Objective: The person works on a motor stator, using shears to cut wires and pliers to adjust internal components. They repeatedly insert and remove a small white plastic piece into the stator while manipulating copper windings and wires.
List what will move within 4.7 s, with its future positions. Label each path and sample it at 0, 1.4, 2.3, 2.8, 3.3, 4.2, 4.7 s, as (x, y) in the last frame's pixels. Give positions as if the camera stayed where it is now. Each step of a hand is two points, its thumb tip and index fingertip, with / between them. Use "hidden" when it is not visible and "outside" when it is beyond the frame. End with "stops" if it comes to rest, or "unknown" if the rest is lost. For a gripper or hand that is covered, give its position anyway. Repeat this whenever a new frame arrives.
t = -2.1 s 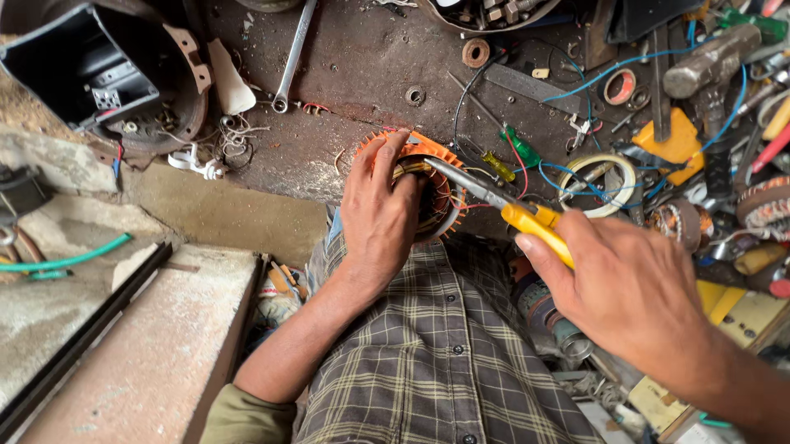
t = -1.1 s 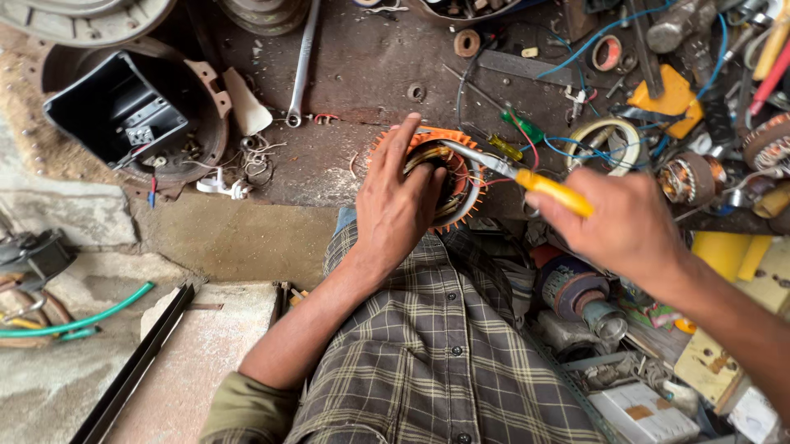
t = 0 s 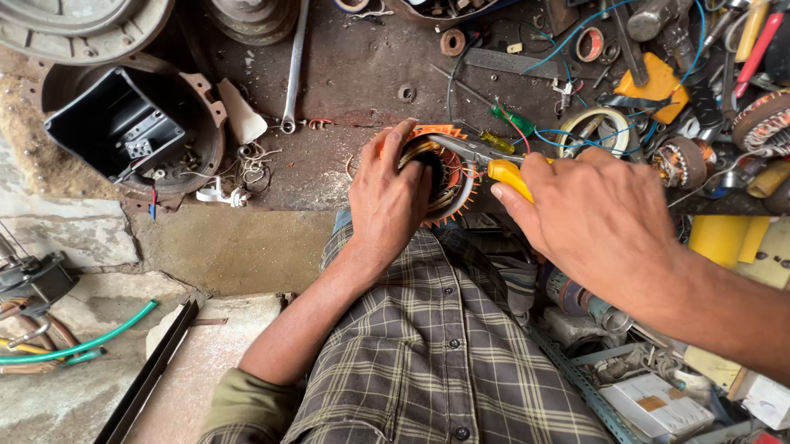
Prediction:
orange finned motor stator: (427, 175) (444, 180) (417, 185) (405, 180) (413, 178) (423, 186) (425, 182)
yellow-handled long-nose pliers: (500, 166) (497, 212) (538, 214) (541, 212) (544, 207) (497, 207) (495, 208)
left hand: (427, 172)/(415, 173) (413, 179)/(436, 150) (400, 160)/(390, 140) (386, 154)/(382, 142) (392, 161)/(403, 135) (405, 143)/(405, 135) (411, 166)/(419, 152)
right hand: (495, 193)/(544, 187) (488, 227)/(521, 230) (527, 221)/(550, 220) (533, 222)/(555, 221) (538, 214)/(546, 218) (494, 230)/(501, 221) (526, 210)/(534, 194)

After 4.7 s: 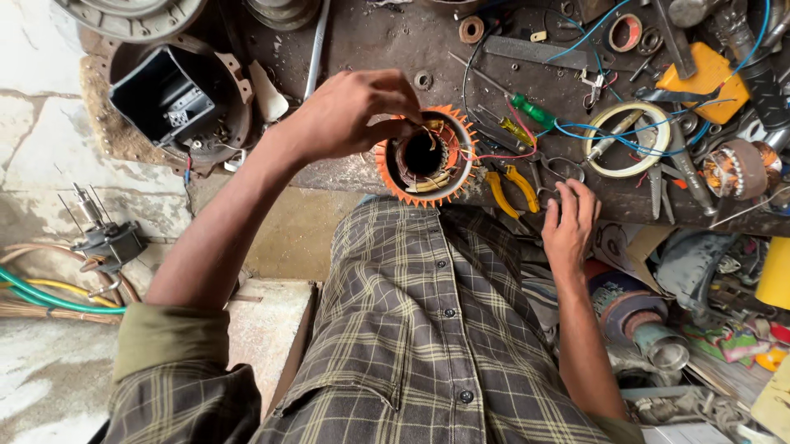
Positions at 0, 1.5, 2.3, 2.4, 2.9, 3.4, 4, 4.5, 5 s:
orange finned motor stator: (425, 154) (413, 165) (399, 152) (395, 154) (405, 162) (417, 161) (422, 155) (410, 162) (405, 160)
large steel shears: (527, 153) (557, 217) (540, 188) (536, 187) (541, 187) (540, 185) (525, 177) (468, 153) (437, 142)
left hand: (410, 136)/(420, 122) (376, 150)/(377, 145) (374, 125)/(381, 109) (378, 126)/(379, 113) (386, 138)/(393, 120) (384, 141)/(421, 126) (409, 128)/(402, 117) (407, 113)/(403, 110) (408, 107)/(401, 106)
right hand: (550, 201)/(558, 182) (544, 240)/(572, 197) (541, 215)/(561, 175) (538, 215)/(561, 174) (537, 214)/(561, 172) (545, 216)/(569, 175) (541, 220)/(566, 178) (537, 212)/(545, 158) (528, 204)/(541, 139)

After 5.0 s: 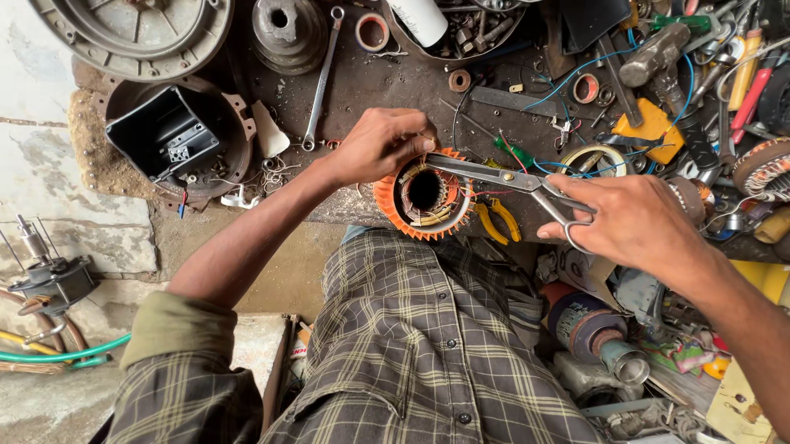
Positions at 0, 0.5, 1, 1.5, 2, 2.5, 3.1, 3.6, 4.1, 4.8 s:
orange finned motor stator: (425, 192) (420, 195) (422, 193) (430, 182) (433, 179) (424, 180) (432, 187) (440, 206) (444, 191) (445, 195)
large steel shears: (510, 178) (495, 189) (523, 220) (577, 163) (595, 113) (585, 128) stops
small yellow-handled screwdriver: (492, 165) (492, 165) (492, 165) (492, 165) (492, 165) (500, 151) (517, 170) (487, 188) (479, 187) (485, 194)
left hand: (432, 144)/(423, 143) (431, 146)/(425, 142) (425, 120)/(424, 123) (403, 146)/(410, 132) (408, 179)/(419, 159) (408, 175)/(414, 154) (425, 172)/(405, 152) (441, 187)/(442, 156) (446, 194)/(434, 135) (447, 184)/(430, 158)
right hand: (541, 237)/(550, 180) (530, 256)/(547, 201) (512, 244)/(510, 206) (546, 224)/(571, 198) (547, 182)/(558, 160) (495, 163)/(504, 150) (513, 179)/(520, 156) (482, 200)/(487, 169) (477, 200)/(479, 178) (474, 199)/(480, 182)

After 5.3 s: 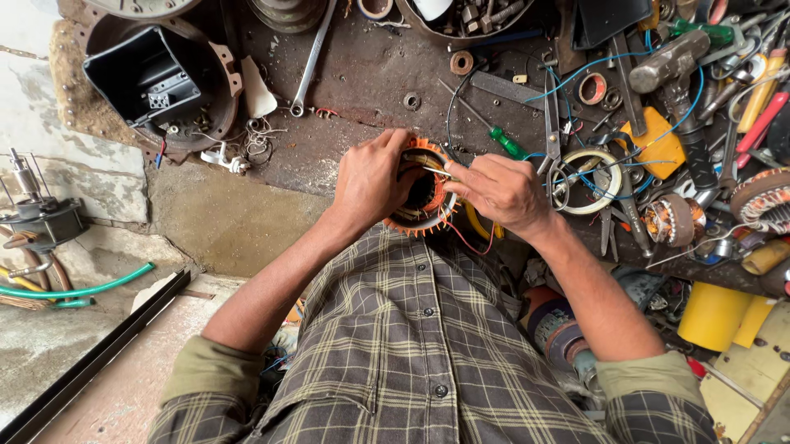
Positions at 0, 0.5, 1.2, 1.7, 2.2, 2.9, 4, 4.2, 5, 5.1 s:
orange finned motor stator: (416, 185) (419, 186) (419, 184) (424, 187) (412, 187) (385, 184) (393, 194) (393, 189) stops
small yellow-handled screwdriver: (454, 178) (458, 171) (464, 167) (484, 168) (492, 178) (440, 165) (518, 117) outside outside outside
left hand: (416, 172)/(406, 142) (414, 170)/(408, 141) (416, 174)/(415, 131) (425, 175)/(421, 163) (414, 187)/(411, 170) (395, 184)/(375, 173) (376, 175)/(386, 146) (383, 175)/(390, 149) (381, 176)/(393, 142) (384, 176)/(401, 148)
right hand: (448, 191)/(449, 166) (453, 185)/(449, 162) (455, 184)/(453, 163) (459, 179)/(455, 166) (476, 181)/(473, 163) (426, 173)/(431, 156) (499, 97)/(501, 72) outside outside outside

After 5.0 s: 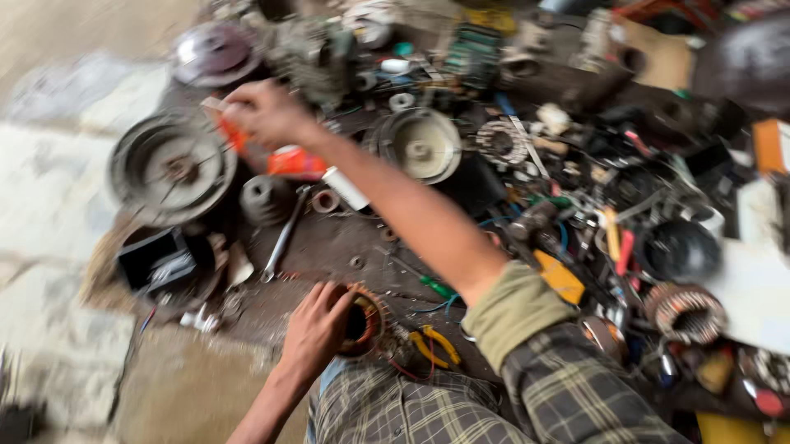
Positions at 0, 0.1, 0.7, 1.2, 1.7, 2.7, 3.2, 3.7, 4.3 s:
small yellow-handled screwdriver: (237, 111) (240, 114) (347, 100) (589, 79) (592, 77) (585, 75) (479, 144) (388, 312) (386, 310)
left hand: (345, 320)/(354, 293) (348, 319)/(359, 297) (359, 320)/(365, 307) (353, 310)/(359, 298) (352, 303)/(352, 295) (351, 299)/(346, 294) (360, 290)/(362, 280) (363, 291)/(362, 289) (363, 292)/(360, 291)
right hand: (232, 116)/(230, 108) (234, 115)/(232, 109) (340, 99)/(337, 95) (591, 58)/(586, 55) (597, 58)/(596, 52) (584, 63)/(581, 57) (477, 150)/(474, 136) (389, 322)/(385, 306) (383, 323)/(379, 309)

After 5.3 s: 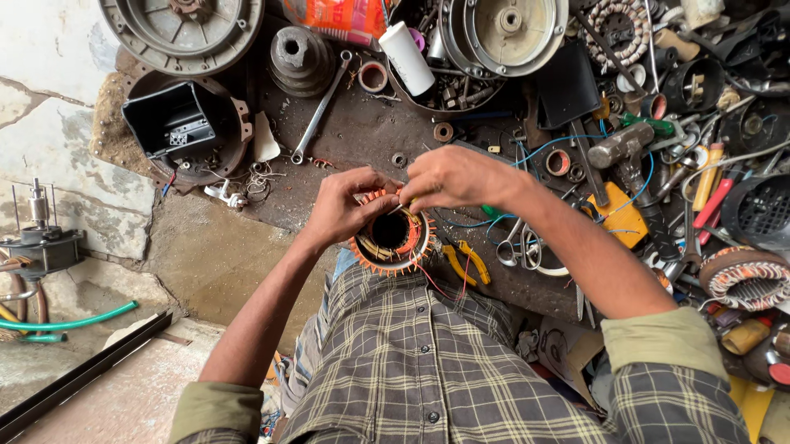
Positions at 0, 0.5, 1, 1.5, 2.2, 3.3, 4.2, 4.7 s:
small yellow-handled screwdriver: (409, 203) (419, 220) (407, 211) (429, 219) (420, 213) (427, 212) (431, 215) (433, 217)
left hand: (395, 199)/(394, 191) (392, 194)/(390, 190) (390, 203)/(390, 195) (382, 200)/(381, 187) (388, 224)/(378, 190) (399, 219)/(382, 191) (398, 218)/(383, 186) (397, 218)/(383, 209)
right hand: (416, 215)/(406, 204) (414, 228)/(413, 216) (415, 222)/(408, 209) (425, 224)/(420, 206) (422, 221)/(408, 209) (406, 214)/(426, 196) (410, 219)/(453, 222) (413, 222)/(453, 227)

